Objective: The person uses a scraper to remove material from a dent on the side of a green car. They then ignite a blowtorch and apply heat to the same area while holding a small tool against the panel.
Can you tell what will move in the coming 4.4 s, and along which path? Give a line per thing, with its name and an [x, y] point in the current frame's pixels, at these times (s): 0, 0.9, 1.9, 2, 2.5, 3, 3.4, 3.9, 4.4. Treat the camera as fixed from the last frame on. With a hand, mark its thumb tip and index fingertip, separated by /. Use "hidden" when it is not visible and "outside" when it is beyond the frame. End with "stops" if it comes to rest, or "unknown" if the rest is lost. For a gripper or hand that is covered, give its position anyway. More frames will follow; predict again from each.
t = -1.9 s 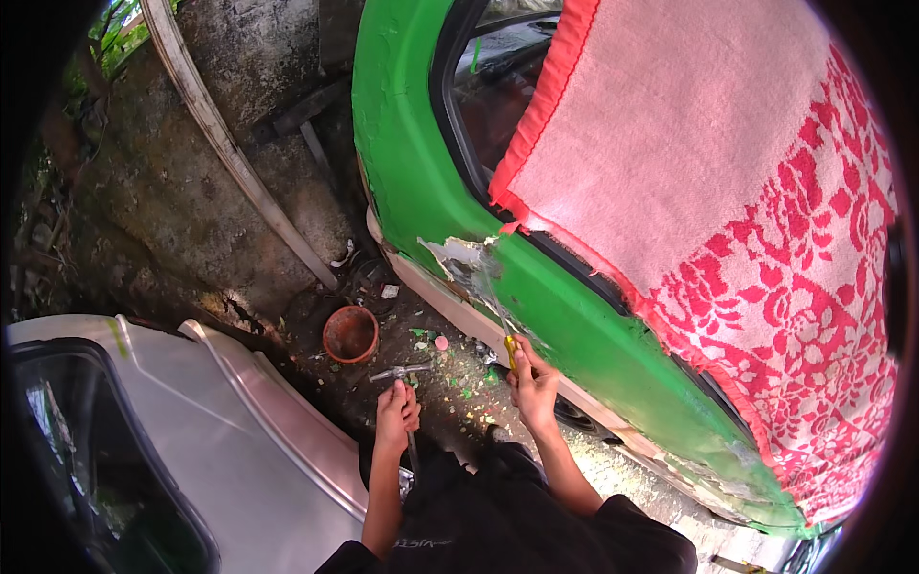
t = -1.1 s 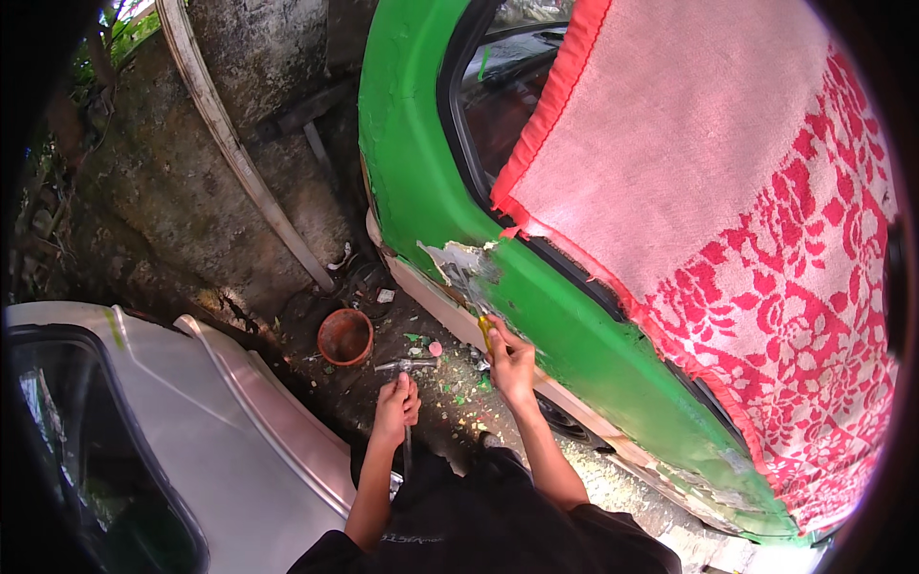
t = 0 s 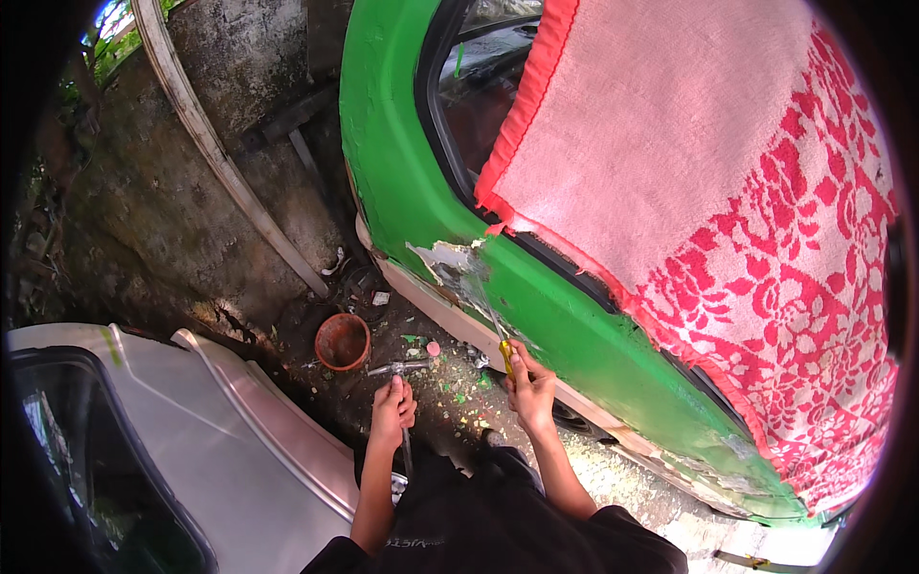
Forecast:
metal hammer: [402, 402] [408, 408] [403, 416] [407, 418] [411, 420] [387, 410] [403, 412] [389, 418] [389, 421]
yellow-handled screwdriver: [503, 339] [494, 333] [500, 335] [491, 332] [511, 335] [500, 334] [479, 319] [487, 322] [493, 310]
left hand: [395, 372]/[403, 395] [402, 382]/[407, 388] [405, 401]/[394, 395] [407, 401]/[396, 395] [415, 404]/[403, 398] [389, 392]/[378, 386] [406, 393]/[396, 386] [391, 405]/[380, 402] [391, 403]/[379, 399]
right hand: [514, 356]/[506, 343] [508, 344]/[492, 347] [505, 343]/[491, 342] [496, 344]/[485, 339] [526, 360]/[519, 337] [512, 350]/[505, 337] [490, 337]/[488, 320] [500, 338]/[493, 323] [502, 319]/[498, 305]

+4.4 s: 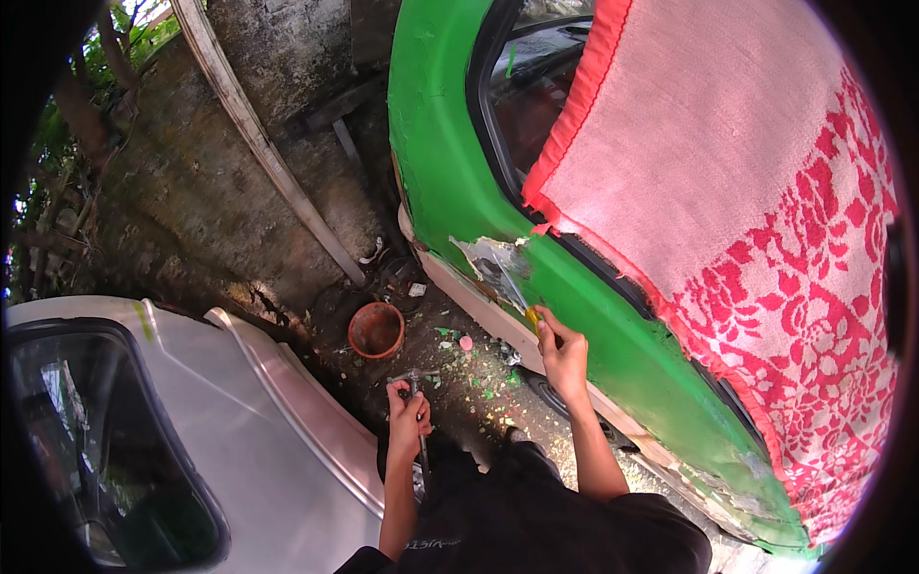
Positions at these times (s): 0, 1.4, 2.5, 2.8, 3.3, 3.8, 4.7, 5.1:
metal hammer: [418, 412] [420, 398] [436, 408] [428, 387] [421, 382] [431, 382] [416, 392] [417, 407]
yellow-handled screwdriver: [528, 309] [511, 294] [522, 322] [504, 310] [514, 314] [511, 324] [521, 336] [532, 362]
left hand: [422, 394]/[410, 390] [422, 378]/[409, 372] [438, 388]/[425, 383] [431, 372]/[419, 365] [426, 368]/[415, 361] [437, 365]/[425, 360] [419, 377]/[415, 373] [419, 390]/[419, 376]
right hand: [537, 318]/[534, 304] [525, 309]/[523, 294] [533, 332]/[529, 318] [511, 325]/[508, 317] [523, 329]/[518, 323] [519, 337]/[515, 326] [532, 347]/[522, 349] [543, 376]/[533, 373]

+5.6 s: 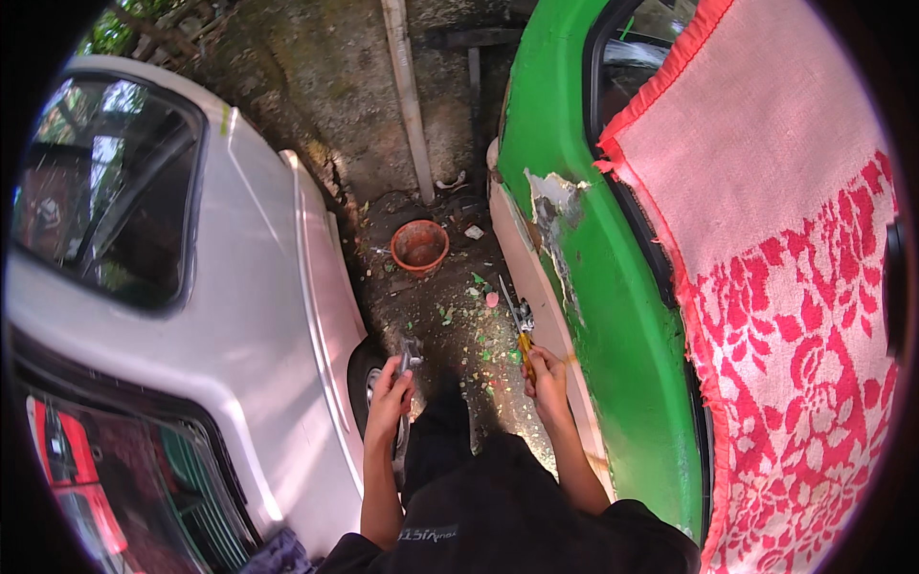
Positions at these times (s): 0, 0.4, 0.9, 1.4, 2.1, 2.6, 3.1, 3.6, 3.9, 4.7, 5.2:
metal hammer: [404, 385] [422, 494] outside outside outside outside outside outside outside stops
yellow-handled screwdriver: [520, 331] [520, 406] [516, 539] outside outside outside outside outside stops
left hand: [409, 372]/[413, 358] [423, 485]/[429, 475] [441, 569]/[440, 557] outside outside outside outside outside outside outside outside
right hand: [533, 351]/[522, 349] [534, 409]/[518, 415] [524, 532]/[516, 534] outside outside outside outside outside outside outside outside

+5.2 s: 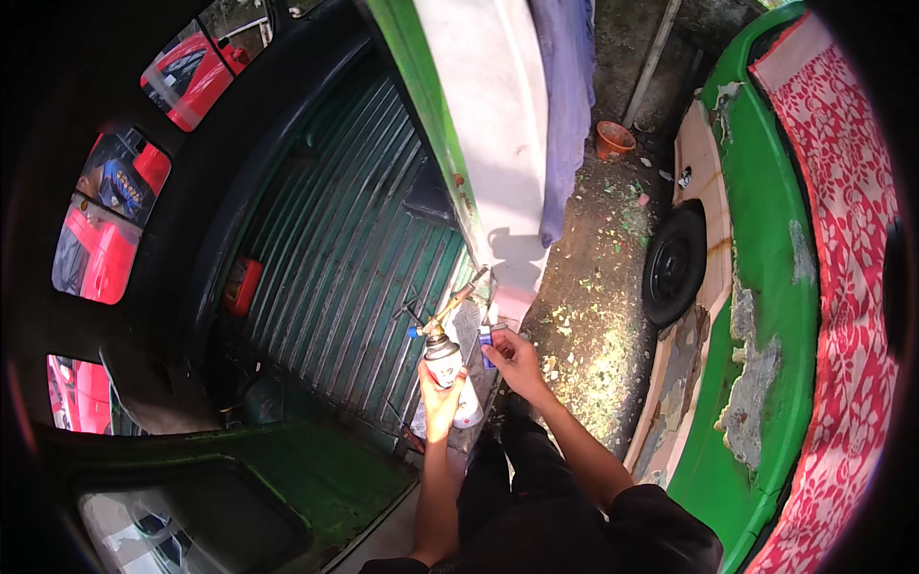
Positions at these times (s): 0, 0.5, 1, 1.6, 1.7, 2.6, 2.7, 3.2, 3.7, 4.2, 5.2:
gas canister blowtorch: [445, 367] [604, 339] [670, 260] [675, 166] [673, 159] [694, 124] [693, 119] [678, 100] stops
purple lighter: [487, 349] [668, 355] [716, 278] [711, 165] [712, 158] [720, 121] [719, 118] [704, 101] [700, 94] stops
left hand: [463, 372]/[441, 356] [612, 342]/[598, 318] [679, 268]/[661, 241] [682, 181]/[670, 162] [679, 175]/[668, 153] [694, 139]/[687, 116] [693, 133]/[685, 111] [677, 113]/[674, 94] [673, 105]/[672, 88] stops
right hand: [485, 349]/[487, 342] [660, 354]/[662, 351] [707, 280]/[705, 278] [696, 165]/[695, 172] [696, 154]/[694, 165] [711, 121]/[711, 132] [710, 117]/[709, 128] [697, 102]/[693, 110] [693, 95]/[688, 102] [694, 101]/[688, 105] [691, 95]/[692, 104]

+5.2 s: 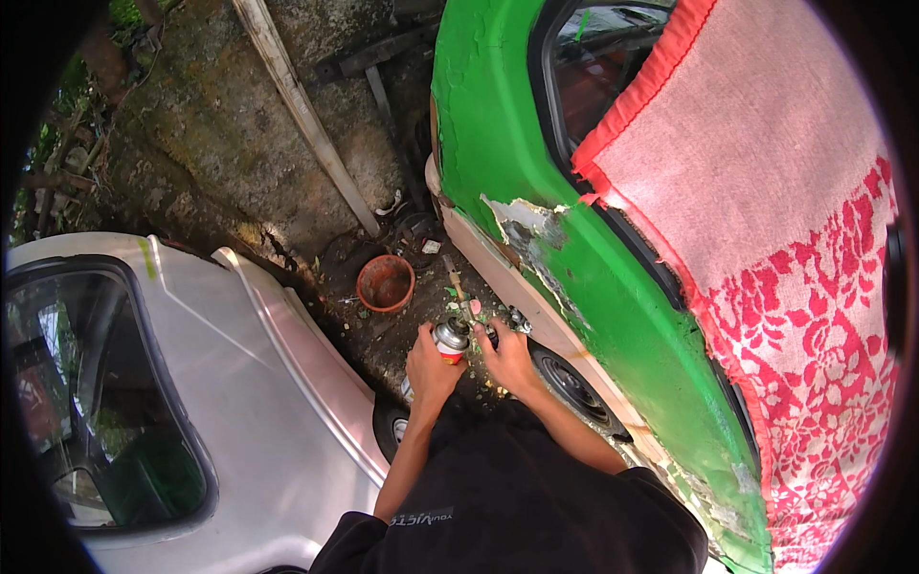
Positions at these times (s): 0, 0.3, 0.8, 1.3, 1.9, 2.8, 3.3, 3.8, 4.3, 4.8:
gas canister blowtorch: [449, 342] [446, 340] [420, 365] [413, 385] [414, 391] [418, 391] [406, 358] stops
purple lighter: [492, 336] [491, 331] [479, 330] [439, 295] [460, 319] [455, 315] [454, 339] stops
left hand: [462, 359]/[433, 326] [460, 356]/[428, 325] [440, 375]/[412, 342] [435, 398]/[409, 365] [434, 404]/[412, 371] [437, 406]/[416, 372] [426, 372]/[388, 347] stops
right hand: [477, 327]/[487, 331] [475, 322]/[482, 329] [479, 309]/[475, 327] [441, 278]/[441, 305] [458, 302]/[458, 326] [457, 299]/[454, 322] [430, 338]/[445, 339] stops

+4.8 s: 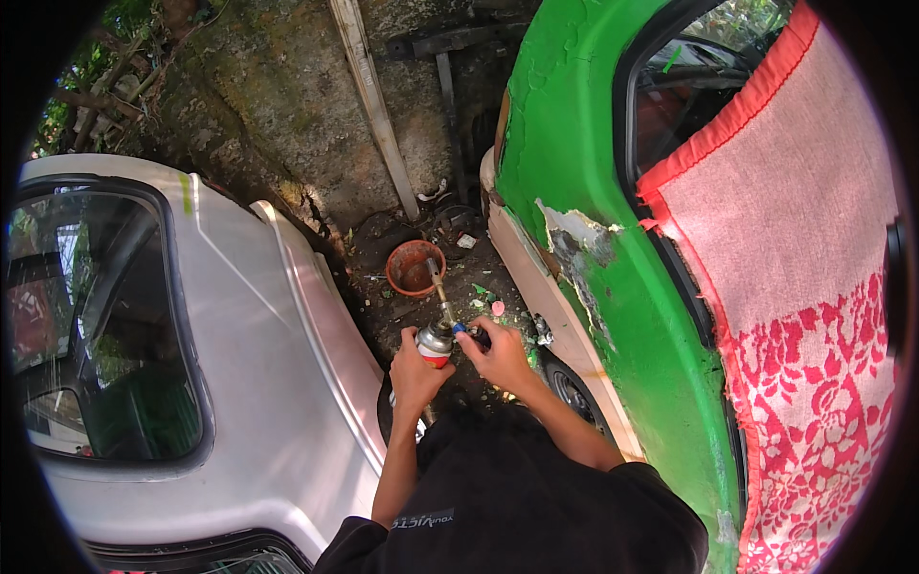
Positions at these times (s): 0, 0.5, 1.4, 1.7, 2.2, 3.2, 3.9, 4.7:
gas canister blowtorch: [432, 346] [438, 369] [443, 376] [443, 374] [444, 372] [433, 373] [435, 373] [439, 329]
purple lighter: [480, 336] [484, 297] [485, 304] [484, 297] [491, 298] [477, 301] [479, 295] [493, 319]
left hand: [450, 365]/[417, 332] [456, 386]/[432, 347] [458, 396]/[440, 356] [458, 393]/[441, 354] [459, 392]/[442, 353] [450, 394]/[435, 357] [452, 395]/[438, 356] [449, 347]/[421, 311]
right hand: [464, 333]/[474, 337] [489, 282]/[483, 307] [490, 288]/[484, 312] [489, 284]/[481, 306] [494, 285]/[488, 309] [481, 286]/[475, 308] [485, 282]/[476, 305] [473, 312]/[481, 328]

